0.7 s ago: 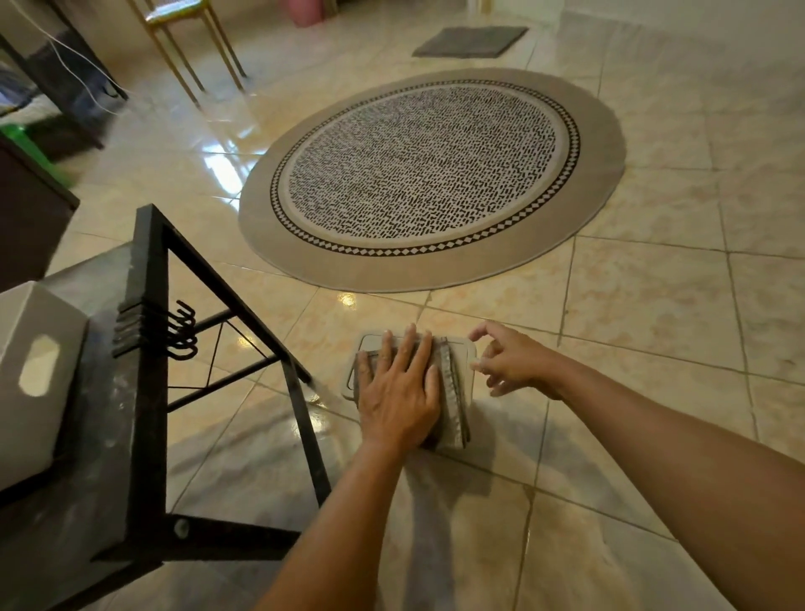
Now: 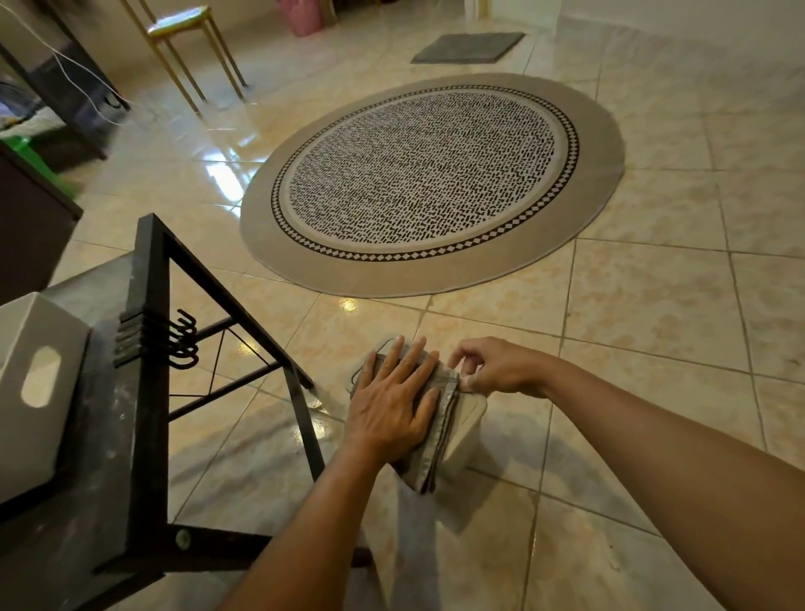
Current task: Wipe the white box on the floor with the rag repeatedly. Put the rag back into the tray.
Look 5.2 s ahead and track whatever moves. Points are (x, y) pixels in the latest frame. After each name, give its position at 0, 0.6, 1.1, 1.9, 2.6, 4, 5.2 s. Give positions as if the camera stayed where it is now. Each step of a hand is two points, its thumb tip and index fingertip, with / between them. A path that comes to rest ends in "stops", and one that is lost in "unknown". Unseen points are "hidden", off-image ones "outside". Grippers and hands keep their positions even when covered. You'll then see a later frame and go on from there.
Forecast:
gray folded rag: (413, 420) (404, 396) (398, 381) (399, 376) (417, 407) (420, 412) (359, 337)
white lidded plastic box: (430, 409) (417, 396) (423, 408) (424, 404) (423, 394) (426, 395) (421, 409)
left hand: (436, 386)/(434, 346) (448, 386)/(434, 345) (420, 363)/(412, 326) (421, 350)/(408, 317) (457, 382)/(432, 343) (449, 374)/(422, 339) (365, 281)/(365, 294)
right hand: (462, 387)/(450, 372) (473, 407)/(446, 356) (458, 403)/(439, 339) (455, 381)/(436, 326) (470, 382)/(444, 323) (474, 381)/(446, 324) (390, 260)/(405, 259)

